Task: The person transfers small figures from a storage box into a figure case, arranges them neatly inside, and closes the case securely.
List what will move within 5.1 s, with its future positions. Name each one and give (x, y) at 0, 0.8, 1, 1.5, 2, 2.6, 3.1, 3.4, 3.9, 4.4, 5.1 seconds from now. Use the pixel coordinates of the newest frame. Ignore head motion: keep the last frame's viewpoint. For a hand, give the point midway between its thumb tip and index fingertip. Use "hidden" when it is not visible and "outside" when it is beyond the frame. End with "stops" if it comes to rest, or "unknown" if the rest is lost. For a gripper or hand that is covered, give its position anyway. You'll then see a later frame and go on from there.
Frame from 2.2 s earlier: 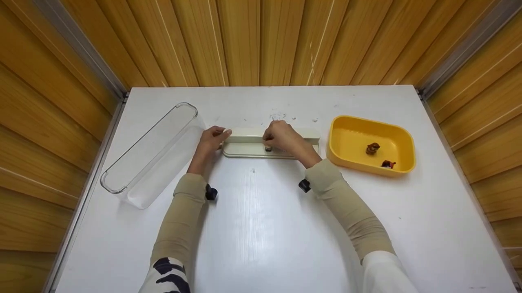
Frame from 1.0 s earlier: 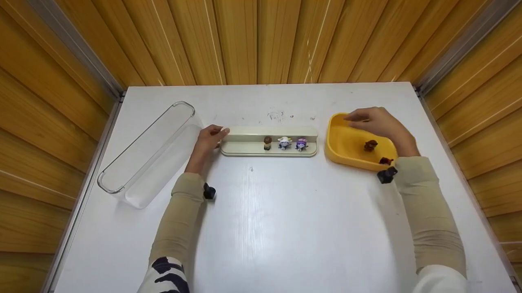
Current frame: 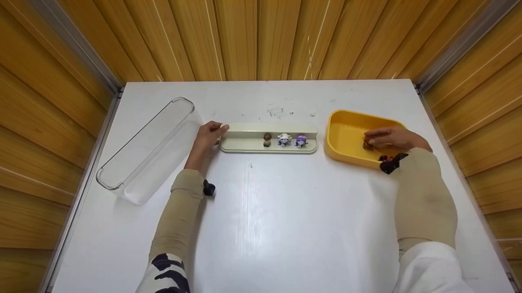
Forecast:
stout brown figurine: (368, 144) (367, 144) (366, 144) (365, 136) (359, 128) (337, 126) (314, 121) (302, 123) (282, 130) (267, 137) (255, 137)
right hand: (373, 141) (371, 144) (370, 143) (367, 135) (364, 129) (343, 126) (322, 120) (308, 124) (287, 130) (271, 137) (256, 137)

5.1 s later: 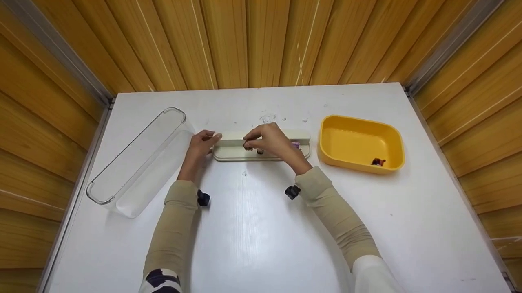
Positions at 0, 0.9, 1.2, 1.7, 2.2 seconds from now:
right hand: (249, 145) (244, 150) (245, 150) (245, 140) (309, 122)

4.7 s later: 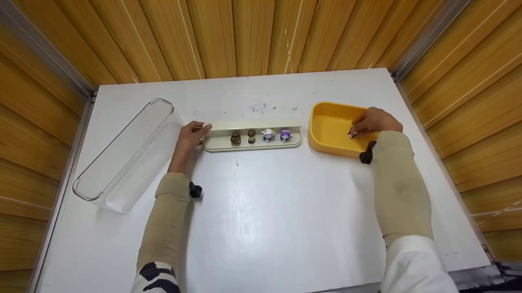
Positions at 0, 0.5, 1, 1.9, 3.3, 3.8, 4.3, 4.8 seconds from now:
red and black figurine: (352, 133) (352, 132) (353, 133) (351, 132) (345, 125) (337, 129) (324, 130) (314, 129)
right hand: (356, 130) (357, 132) (357, 131) (355, 132) (349, 126) (340, 132) (328, 133) (317, 132)

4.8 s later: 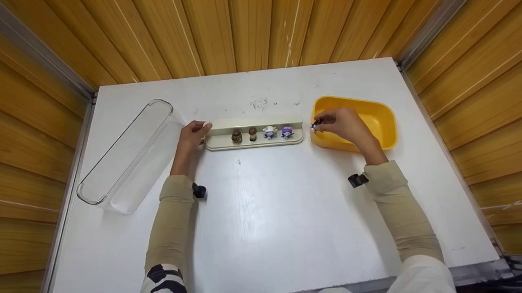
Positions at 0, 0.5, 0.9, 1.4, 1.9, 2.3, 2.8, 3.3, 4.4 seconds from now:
red and black figurine: (316, 125) (305, 128) (296, 132) (283, 136) (268, 141) (253, 143) (239, 146) (228, 141) (220, 139)
right hand: (319, 128) (308, 130) (300, 135) (287, 139) (271, 145) (256, 147) (242, 149) (231, 142) (220, 141)

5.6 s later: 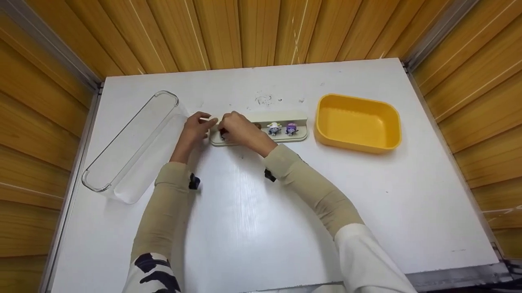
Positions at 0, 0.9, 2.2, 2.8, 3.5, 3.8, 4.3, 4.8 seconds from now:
clear plastic case cover: (136, 147) (136, 147) (137, 146) (137, 146) (138, 146) (138, 146) (147, 137) (147, 131)
yellow storage box: (357, 124) (357, 124) (366, 122) (369, 117) stops
left hand: (217, 120) (174, 128) (144, 142) (143, 143) (144, 142) (145, 142) (152, 138) (151, 133)
right hand: (225, 136) (278, 111) (307, 120) (299, 121) stops

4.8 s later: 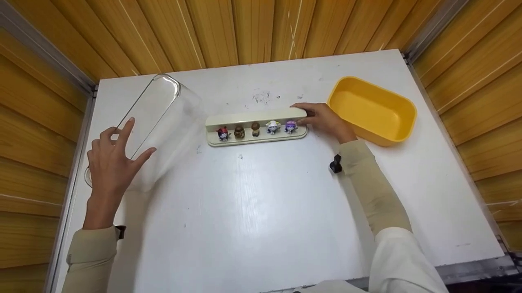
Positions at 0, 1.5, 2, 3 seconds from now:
clear plastic case cover: (144, 134) (172, 119) (186, 115) (221, 106)
left hand: (147, 137) (166, 133) (175, 130) (202, 121)

